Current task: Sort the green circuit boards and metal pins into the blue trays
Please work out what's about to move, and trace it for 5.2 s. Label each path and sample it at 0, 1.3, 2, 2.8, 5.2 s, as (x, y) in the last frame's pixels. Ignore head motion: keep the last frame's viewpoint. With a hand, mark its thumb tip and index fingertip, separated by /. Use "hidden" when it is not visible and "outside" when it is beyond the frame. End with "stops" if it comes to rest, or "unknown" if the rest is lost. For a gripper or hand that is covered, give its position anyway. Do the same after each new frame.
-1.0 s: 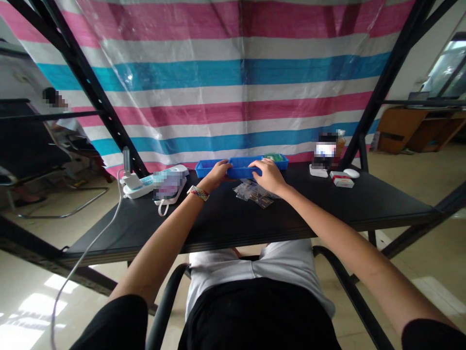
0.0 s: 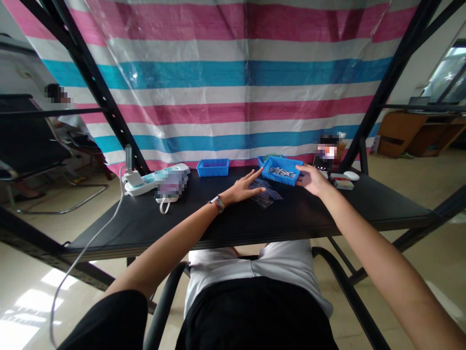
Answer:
blue plastic tray: (282, 170) (266, 172) (262, 154) (244, 162) (244, 166)
blue plastic tray: (268, 159) (268, 159) (268, 159) (268, 159) (278, 165)
bunch of metal pins: (281, 172) (273, 188) (267, 187) stops
left hand: (266, 192)/(264, 172) (269, 201)/(267, 194) (256, 176)/(254, 177) (233, 177)/(234, 165) (259, 186)/(263, 176)
right hand: (294, 167)/(295, 164) (278, 183)/(270, 168) (270, 147)/(275, 148) (251, 155)/(254, 148) (285, 157)/(288, 160)

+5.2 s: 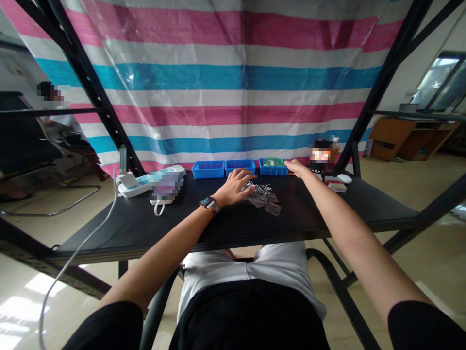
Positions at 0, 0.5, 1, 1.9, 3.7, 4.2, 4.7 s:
bunch of green circuit boards: (273, 162) (280, 167) (276, 172) (267, 186) (271, 187) stops
left hand: (255, 188)/(259, 178) (262, 207)/(268, 191) (262, 209)/(267, 188) (263, 208)/(254, 193) (262, 197)/(266, 185) stops

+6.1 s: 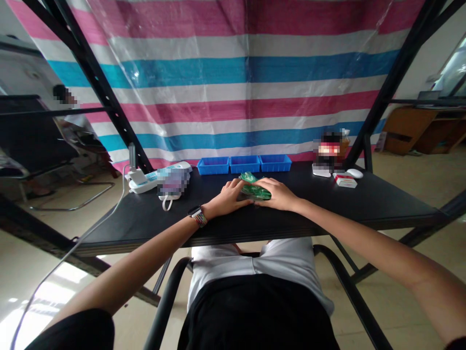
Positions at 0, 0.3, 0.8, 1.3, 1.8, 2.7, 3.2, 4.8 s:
bunch of metal pins: hidden hidden (251, 192) (251, 192) (251, 192) (248, 200) (240, 203) (221, 196)
bunch of green circuit boards: (254, 189) (248, 183) (250, 181) (260, 181) (260, 188) (255, 186) (248, 188) (247, 186)
pile of small clear bags: (275, 202) (275, 202) (275, 202) (275, 202) (244, 200) (248, 198) (240, 196) (229, 166)
left hand: (252, 202)/(252, 186) (247, 194)/(244, 185) (245, 191)/(239, 176) (246, 197)/(243, 181) (219, 198)/(237, 182) (244, 207)/(247, 187) (235, 213)/(240, 182) (236, 176)/(232, 172)
right hand: (254, 205)/(251, 186) (248, 192)/(247, 187) (252, 170)/(256, 172) (266, 174)/(272, 173) (264, 181)/(262, 174) (256, 210)/(249, 187) (251, 207)/(246, 184) (229, 173)/(232, 172)

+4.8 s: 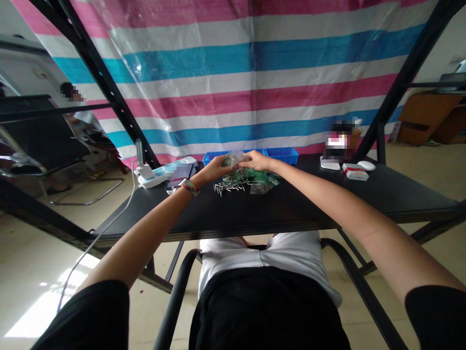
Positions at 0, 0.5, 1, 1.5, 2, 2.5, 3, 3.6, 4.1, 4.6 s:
bunch of green circuit boards: (251, 178) (251, 178) (251, 178) (253, 191) (253, 189) (252, 189) (255, 190) (256, 189) (260, 187) (251, 182)
pile of small clear bags: (234, 159) (231, 159) (233, 176) (243, 177) (244, 179) (245, 179) (247, 182) (249, 182) (253, 178) (244, 180)
left hand: (241, 169)/(237, 165) (237, 167)/(234, 162) (224, 178)/(228, 171) (239, 191)/(242, 174) (244, 194)/(245, 169) (251, 206)/(258, 185) (246, 199)/(247, 169) (252, 197)/(251, 173) (261, 193)/(250, 169) (224, 188)/(230, 181)
right hand: (234, 167)/(237, 166) (228, 167)/(235, 167) (234, 179)/(233, 171) (245, 182)/(240, 168) (251, 178)/(249, 173) (254, 177)/(246, 173) (253, 185)/(250, 169) (254, 186)/(253, 173) (255, 185)/(250, 167) (264, 199)/(257, 179)

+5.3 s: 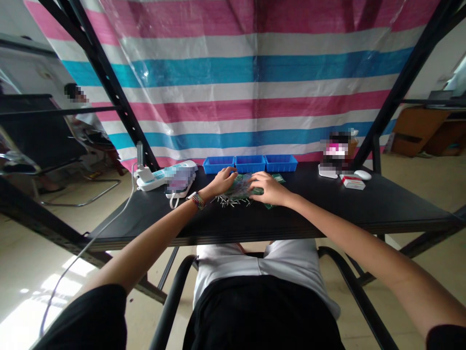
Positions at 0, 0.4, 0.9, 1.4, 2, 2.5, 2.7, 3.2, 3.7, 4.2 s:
small clear bag: hidden (248, 176) (248, 166) (245, 166) (230, 162) (218, 163) hidden hidden hidden hidden
right hand: (250, 198)/(248, 194) (250, 176)/(252, 178) (250, 166)/(251, 164) (251, 167)/(250, 167) (253, 171)/(249, 168) (249, 188)/(245, 184) (251, 188)/(245, 186) (249, 172)/(250, 173) (248, 174)/(251, 172) (247, 174)/(249, 175)

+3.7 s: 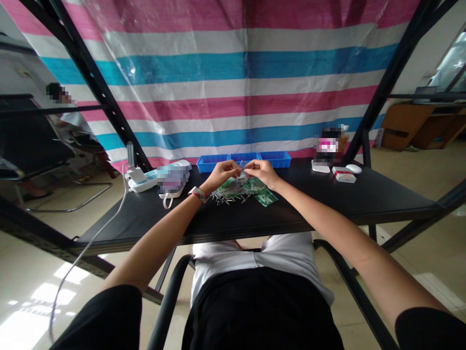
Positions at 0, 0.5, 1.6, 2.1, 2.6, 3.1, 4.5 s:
small clear bag: (242, 173) (242, 174) (236, 161) hidden hidden hidden hidden
left hand: (243, 170)/(239, 173) (243, 168)/(240, 176) (235, 163)/(232, 165) (214, 152)/(213, 155) (241, 168)/(240, 165) (245, 170)/(235, 176) (213, 151)/(216, 152)
right hand: (242, 171)/(245, 169) (241, 171)/(243, 172) (246, 171)/(245, 166) (246, 182)/(243, 182) (246, 161)/(248, 165) (243, 167)/(247, 167) (247, 179)/(244, 179)

